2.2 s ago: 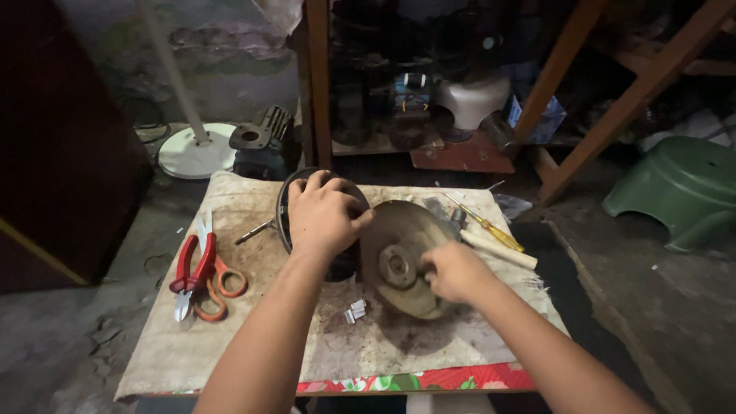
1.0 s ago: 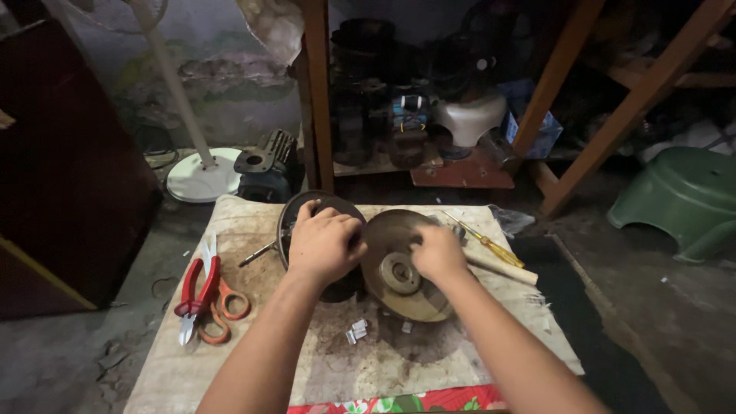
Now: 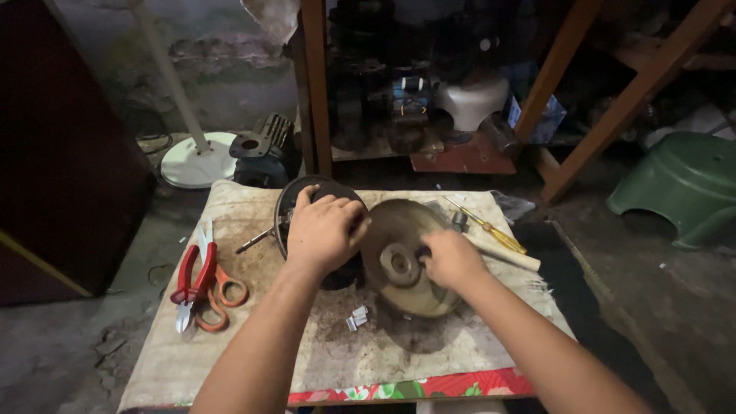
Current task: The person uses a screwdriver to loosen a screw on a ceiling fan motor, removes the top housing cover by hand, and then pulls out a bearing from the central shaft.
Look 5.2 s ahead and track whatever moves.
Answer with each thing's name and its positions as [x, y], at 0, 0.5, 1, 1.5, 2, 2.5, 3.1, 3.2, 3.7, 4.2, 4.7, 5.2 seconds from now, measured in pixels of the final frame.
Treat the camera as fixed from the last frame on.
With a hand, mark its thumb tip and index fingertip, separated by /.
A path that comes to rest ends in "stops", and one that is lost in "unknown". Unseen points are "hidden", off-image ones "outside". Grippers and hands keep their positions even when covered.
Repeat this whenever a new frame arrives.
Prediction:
round metal fan housing cover: [408, 259] [419, 266] [424, 267] [429, 266] [414, 247] [410, 245] [417, 245] stops
dark ceiling fan motor with shaft: [315, 231] [315, 231] [315, 231] [315, 231] [315, 231] [315, 231] [315, 231] [315, 231] [329, 239] [332, 228] [320, 226] [320, 226]
small dark scouring pad: [423, 253] [434, 269] [434, 306] [413, 298] [434, 263] [424, 264] [430, 270] [431, 271] [437, 275] [441, 277] [410, 282] [452, 244]
left hand: [366, 222]/[356, 217] [406, 249]/[400, 218] [380, 244]/[393, 206] [384, 245]/[393, 206] [400, 225]/[398, 189] [373, 223]/[378, 185] [378, 230]/[385, 194] [380, 223]/[385, 192] [353, 202]/[329, 185] [341, 190]/[323, 169] [372, 227]/[371, 198] [367, 224]/[368, 202]
right hand: [424, 260]/[424, 243] [433, 273]/[435, 258] [438, 316]/[431, 306] [412, 315]/[414, 301] [434, 268]/[430, 255] [424, 276]/[423, 263] [445, 275]/[444, 273] [446, 277]/[442, 275] [449, 282]/[442, 277] [449, 282]/[439, 275] [404, 293]/[401, 278] [458, 259]/[454, 258]

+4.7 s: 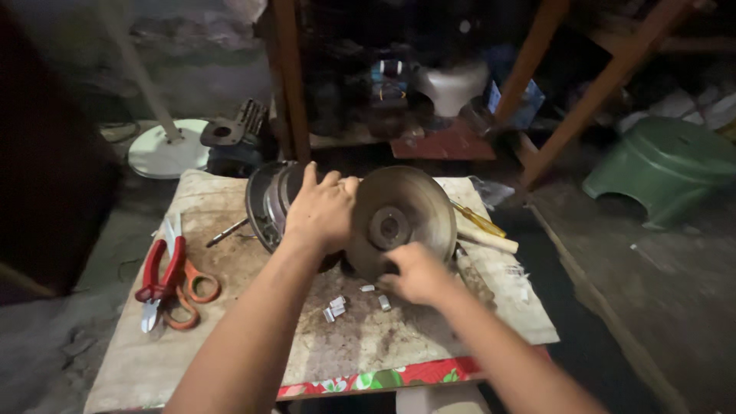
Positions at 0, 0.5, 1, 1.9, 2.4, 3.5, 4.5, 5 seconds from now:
small dark scouring pad: [389, 270] [431, 231] [383, 266] [373, 241] [428, 226] [373, 269] stops
left hand: [348, 215]/[346, 185] [343, 213]/[343, 190] [351, 217]/[350, 187] [353, 230]/[355, 171] [347, 220]/[365, 171] [351, 211]/[366, 172] [350, 213]/[372, 169] [350, 211]/[366, 170]
right hand: [383, 282]/[379, 267] [437, 246]/[433, 245] [385, 277]/[384, 263] [365, 244]/[364, 229] [431, 238]/[430, 236] [365, 279]/[362, 263] [407, 260]/[401, 255] [364, 274]/[361, 261]

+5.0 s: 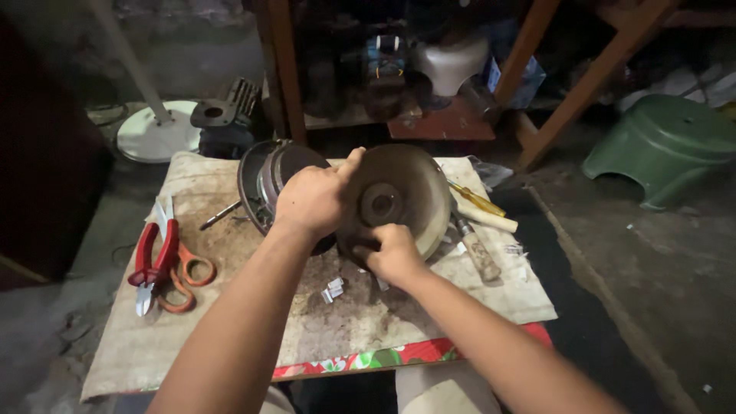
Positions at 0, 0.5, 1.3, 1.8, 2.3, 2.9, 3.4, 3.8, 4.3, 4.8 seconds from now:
small dark scouring pad: [366, 245] [398, 244] [371, 250] [411, 213] [391, 198] [382, 230] [400, 229] [372, 248] [368, 244] [354, 238]
left hand: [346, 188]/[362, 145] [342, 191]/[356, 148] [340, 198]/[353, 150] [339, 196]/[351, 151] [343, 198]/[353, 154] [339, 199]/[349, 154] [335, 201]/[348, 156] [337, 197]/[353, 153] [340, 205]/[349, 158] [341, 202]/[355, 156]
right hand: [361, 253]/[358, 240] [401, 255]/[394, 243] [371, 256]/[365, 246] [419, 215]/[414, 207] [384, 204]/[387, 190] [379, 236]/[378, 223] [407, 244]/[397, 228] [382, 251]/[372, 241] [359, 263]/[359, 247] [347, 251]/[342, 244]

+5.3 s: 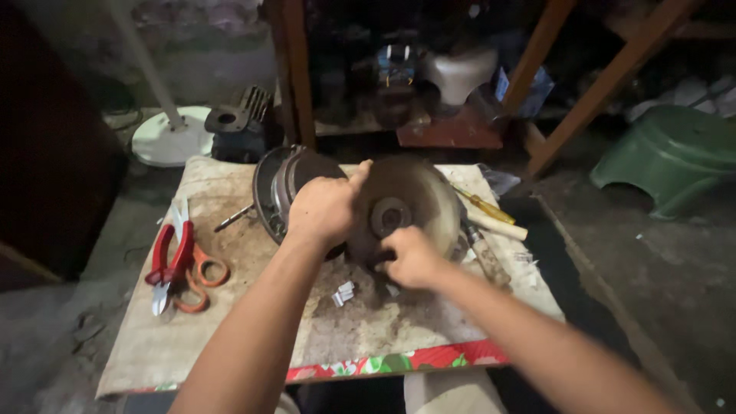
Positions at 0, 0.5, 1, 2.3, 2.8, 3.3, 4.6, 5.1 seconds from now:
small dark scouring pad: [381, 258] [370, 241] [387, 263] [432, 217] [423, 209] [366, 205] [408, 225] [389, 251]
left hand: [354, 205]/[367, 159] [357, 212]/[357, 176] [351, 197]/[361, 175] [355, 193]/[354, 179] [354, 198]/[352, 178] [351, 202]/[348, 183] [356, 200]/[350, 182] [351, 202]/[352, 178]
right hand: [383, 267]/[379, 257] [370, 249]/[370, 234] [393, 264]/[387, 249] [433, 216]/[429, 203] [421, 219]/[417, 206] [361, 207]/[362, 192] [409, 229]/[407, 223] [385, 256]/[385, 241]

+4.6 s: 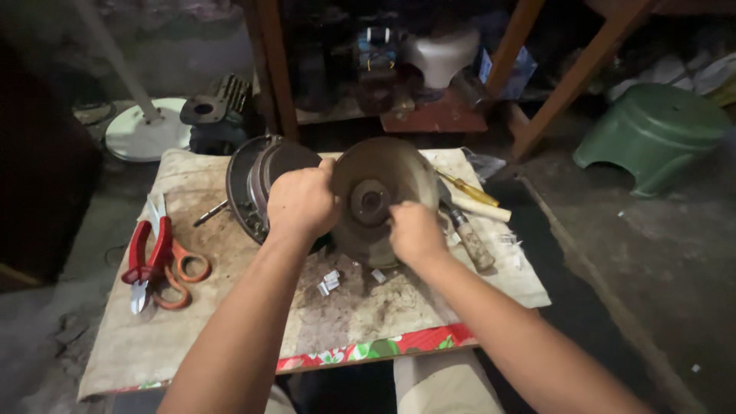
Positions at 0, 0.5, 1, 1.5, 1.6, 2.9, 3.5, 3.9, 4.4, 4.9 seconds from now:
small dark scouring pad: [391, 216] [372, 243] [348, 230] [349, 236] [350, 225] [393, 223] [397, 198] [372, 212] [382, 219] [357, 212]
right hand: [392, 220]/[390, 214] [368, 248]/[368, 233] [337, 238]/[340, 229] [340, 250]/[343, 240] [337, 242]/[335, 234] [400, 226]/[392, 214] [392, 196]/[394, 185] [377, 216]/[367, 201] [373, 220]/[379, 211] [354, 208]/[352, 201]

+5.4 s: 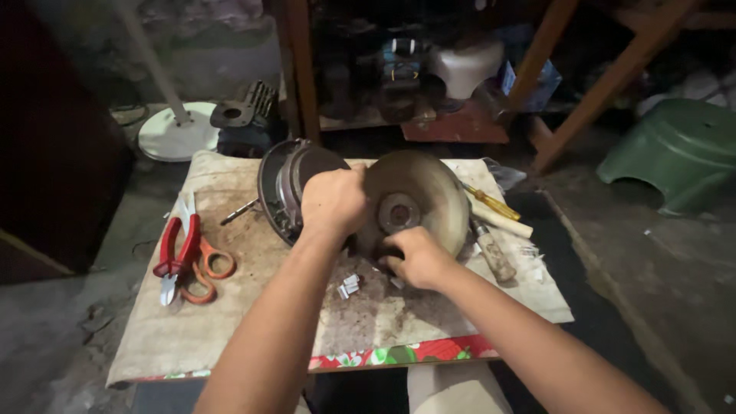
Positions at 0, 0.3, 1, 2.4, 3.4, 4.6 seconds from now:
small dark scouring pad: [388, 253] [420, 226] [397, 256] [405, 252] [375, 196] [373, 195]
left hand: [359, 191]/[354, 183] [355, 190]/[353, 180] [353, 192]/[351, 181] [351, 193]/[349, 183] [354, 192]/[350, 187] [366, 174]/[351, 183]
right hand: [387, 258]/[386, 246] [418, 229]/[420, 228] [415, 251]/[408, 243] [416, 259]/[405, 255] [366, 195]/[369, 188] [363, 196]/[355, 185]

